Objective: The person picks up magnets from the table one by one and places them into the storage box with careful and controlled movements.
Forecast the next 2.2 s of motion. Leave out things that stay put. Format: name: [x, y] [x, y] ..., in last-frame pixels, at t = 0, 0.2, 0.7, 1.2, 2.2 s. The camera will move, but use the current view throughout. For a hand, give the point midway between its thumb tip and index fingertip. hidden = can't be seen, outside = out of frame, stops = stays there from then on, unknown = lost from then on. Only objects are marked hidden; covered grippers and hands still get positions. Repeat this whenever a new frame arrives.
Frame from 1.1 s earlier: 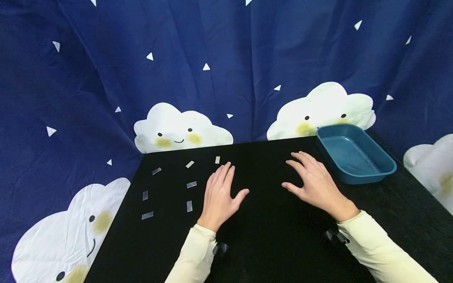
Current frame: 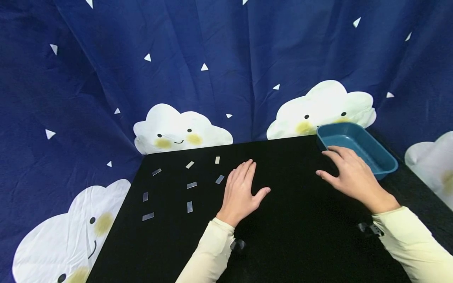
left hand: [264, 175] [267, 176] [276, 178] [285, 177] [299, 182]
right hand: [323, 163] [330, 161] [348, 156] [365, 150] [385, 145]

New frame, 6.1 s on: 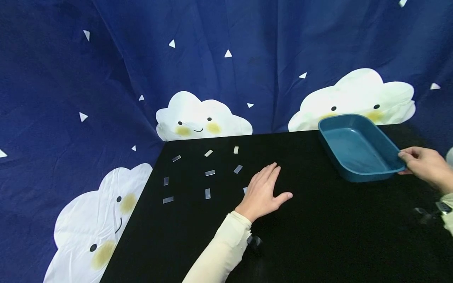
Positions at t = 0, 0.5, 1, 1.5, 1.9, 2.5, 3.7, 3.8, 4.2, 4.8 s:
blue plastic storage box: [361, 147] [351, 148] [340, 147] [331, 150] [324, 151] [314, 156] [290, 171] [288, 172] [285, 175] [286, 175]
right hand: [404, 155] [391, 154] [378, 153] [367, 156] [360, 157] [349, 161] [322, 175] [321, 178] [317, 185] [322, 180]

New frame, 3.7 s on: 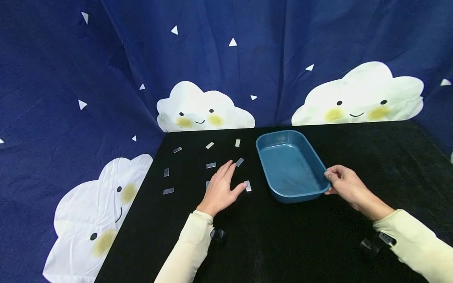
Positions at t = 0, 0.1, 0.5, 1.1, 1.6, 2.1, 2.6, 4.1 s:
blue plastic storage box: [292, 166] [290, 167] [288, 170] [289, 171] [289, 171] [289, 171] [289, 171] [293, 177]
left hand: [242, 173] [242, 174] [243, 176] [243, 178] [245, 181] [247, 185] [244, 183] [235, 179]
right hand: [326, 171] [325, 174] [320, 181] [326, 177] [319, 156] [311, 157] [310, 159] [315, 169]

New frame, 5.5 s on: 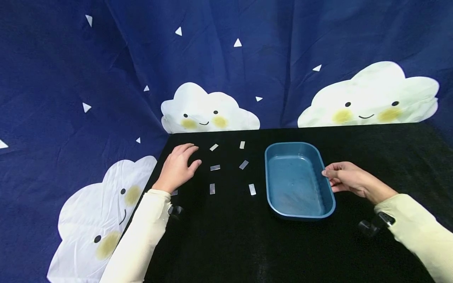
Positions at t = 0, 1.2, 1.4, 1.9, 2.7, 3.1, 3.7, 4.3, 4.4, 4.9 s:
left hand: [201, 154] [181, 145] [178, 150] [177, 153] [178, 153] [179, 155] [180, 153] [180, 155] [181, 155] [184, 152]

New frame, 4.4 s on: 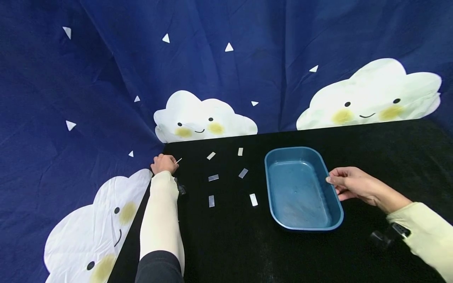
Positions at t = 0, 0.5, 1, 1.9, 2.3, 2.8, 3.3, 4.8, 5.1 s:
small silver rectangular magnet: [178, 160] [180, 158] [184, 151] [206, 146] [221, 146] [241, 148] [255, 150] [290, 158] [292, 162]
left hand: [177, 165] [180, 162] [184, 154] [205, 149] [219, 149] [238, 151] [252, 152] [286, 158] [288, 161]

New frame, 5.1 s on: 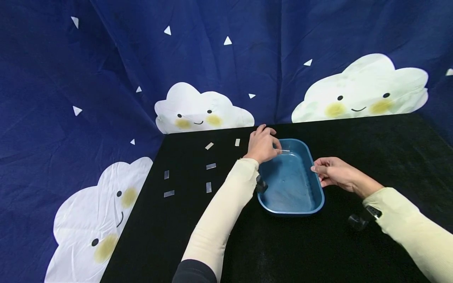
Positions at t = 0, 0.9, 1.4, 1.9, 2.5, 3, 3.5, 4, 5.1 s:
small silver rectangular magnet: [285, 152] [294, 162] [294, 166] stops
left hand: [282, 151] [292, 161] [292, 165] [289, 165] [291, 164] [293, 156] [282, 144] [244, 131] [237, 153]

